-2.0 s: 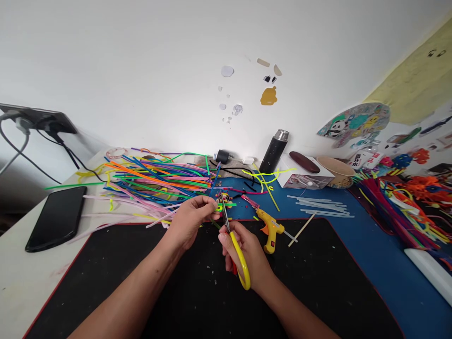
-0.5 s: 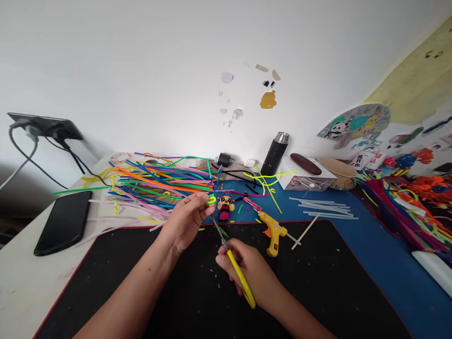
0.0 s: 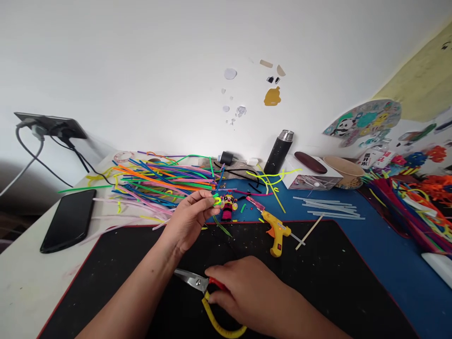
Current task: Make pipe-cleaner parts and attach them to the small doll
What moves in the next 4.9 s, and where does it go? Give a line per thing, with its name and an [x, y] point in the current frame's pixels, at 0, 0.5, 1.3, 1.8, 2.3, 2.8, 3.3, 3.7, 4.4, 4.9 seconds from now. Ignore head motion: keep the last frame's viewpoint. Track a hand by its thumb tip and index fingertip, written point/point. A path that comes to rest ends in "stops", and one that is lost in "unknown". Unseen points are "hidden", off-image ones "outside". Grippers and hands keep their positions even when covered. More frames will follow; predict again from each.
scissors with red and yellow handles: [208, 290] [216, 283] stops
small green and yellow pipe-cleaner loop: [217, 201] [230, 215] [233, 215] [234, 215] stops
left hand: [218, 199]/[211, 199] [234, 214]/[225, 211] [238, 216]/[231, 212] [239, 216]/[234, 212] [241, 217]/[234, 214] [240, 212]/[234, 215] [241, 214]/[234, 221] [240, 214]/[232, 220] [239, 212]/[232, 220] [238, 220]/[236, 217]
right hand: [209, 295]/[210, 287] [238, 215]/[235, 212] [236, 211]/[236, 218] [236, 212]/[235, 218] [237, 212]/[233, 217] [238, 212]/[238, 219] [236, 218]/[235, 223] stops

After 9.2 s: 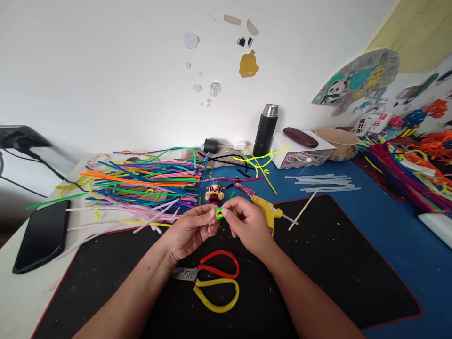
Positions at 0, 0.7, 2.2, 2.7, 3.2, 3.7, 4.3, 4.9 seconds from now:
small green and yellow pipe-cleaner loop: [219, 214] [221, 210] [221, 207] [221, 208] [220, 208] [215, 204] [214, 205] [227, 226]
yellow hot glue gun: [269, 211] [269, 211] [269, 211] [269, 211] [269, 211] [268, 215] [263, 213] [249, 210]
left hand: [220, 212]/[218, 216] [221, 207]/[219, 208] [220, 209]/[219, 206] [218, 210]/[221, 208] [219, 208]/[219, 208] [215, 204]/[212, 204] [212, 205]/[212, 203] [230, 223]/[226, 219]
right hand: [223, 210]/[223, 213] [225, 207]/[226, 211] [223, 207]/[223, 212] [222, 208]/[223, 213] [224, 206]/[222, 210] [268, 222]/[274, 227] [265, 224]/[270, 222] [249, 215]/[259, 217]

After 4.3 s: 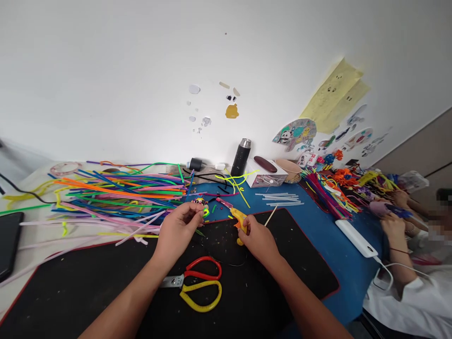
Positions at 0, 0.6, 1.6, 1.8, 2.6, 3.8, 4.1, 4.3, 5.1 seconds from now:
small green and yellow pipe-cleaner loop: [206, 212] [217, 227] [223, 234] [228, 244] [230, 252] [227, 250] [208, 216] [199, 204] [200, 205]
yellow hot glue gun: [241, 221] [233, 215] [213, 205] [210, 206] hidden [211, 205] [233, 199] [234, 200] [239, 213]
left hand: [205, 211]/[203, 211] [221, 223]/[216, 222] [223, 230]/[220, 230] [230, 237]/[226, 240] [232, 246]/[228, 249] [229, 244]/[227, 248] [208, 213]/[203, 214] [200, 201]/[193, 204] [199, 204]/[196, 205]
right hand: [242, 231]/[246, 229] [233, 218]/[239, 222] [219, 210]/[214, 211] [219, 210]/[216, 215] unknown

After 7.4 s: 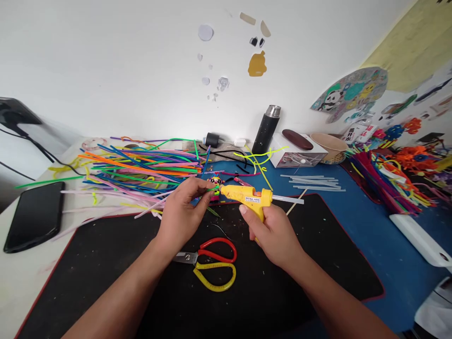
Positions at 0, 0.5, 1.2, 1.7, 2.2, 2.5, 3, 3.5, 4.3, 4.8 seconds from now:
small green and yellow pipe-cleaner loop: [216, 190] [216, 190] [216, 192] [216, 191] [216, 191] [215, 190] [193, 174] [208, 185] [219, 193] [221, 196]
yellow hot glue gun: [251, 199] [251, 198] [252, 198] [254, 198] [255, 198] [255, 199] [259, 206] [280, 202] [277, 202] [274, 201]
left hand: [210, 192]/[213, 190] [210, 191]/[212, 190] [211, 192]/[212, 189] [211, 192]/[211, 189] [211, 192]/[211, 189] [211, 191]/[211, 188] [193, 175]/[185, 172] [209, 184]/[201, 182] [222, 193]/[214, 190] [225, 195]/[218, 193]
right hand: [239, 205]/[252, 233] [240, 206]/[254, 234] [241, 206]/[256, 232] [243, 206]/[256, 233] [243, 206]/[257, 231] [242, 207]/[256, 232] [248, 211]/[250, 228] [279, 198]/[266, 204] [271, 207]/[260, 215] [261, 222]/[264, 239]

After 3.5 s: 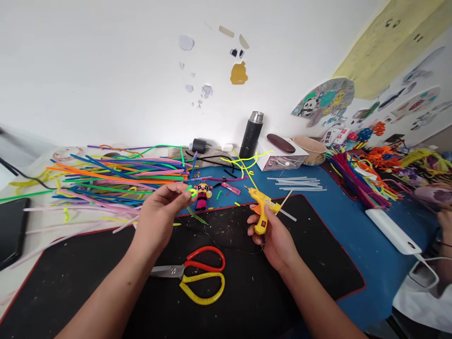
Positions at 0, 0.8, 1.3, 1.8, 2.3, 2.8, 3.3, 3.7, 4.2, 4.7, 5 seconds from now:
small green and yellow pipe-cleaner loop: [192, 193] [204, 201] [205, 204] [214, 213] [216, 215] [216, 213] [217, 214] [215, 211] [213, 210] [210, 207] [208, 205]
left hand: [193, 192]/[185, 191] [206, 201]/[199, 198] [209, 203]/[203, 201] [214, 212]/[213, 210] [214, 215]/[215, 210] [214, 213]/[215, 211] [213, 212]/[218, 210] [212, 211]/[214, 208] [211, 209]/[211, 205] [210, 206]/[208, 203] [207, 204]/[205, 200]
right hand: [264, 202]/[253, 208] [257, 211]/[248, 220] [248, 227]/[252, 244] [220, 210]/[217, 210] [219, 208]/[218, 213] [218, 208]/[218, 213] [219, 206]/[219, 210] [222, 208]/[219, 211] [220, 207]/[216, 210] [216, 205]/[213, 209] [214, 203]/[211, 207]

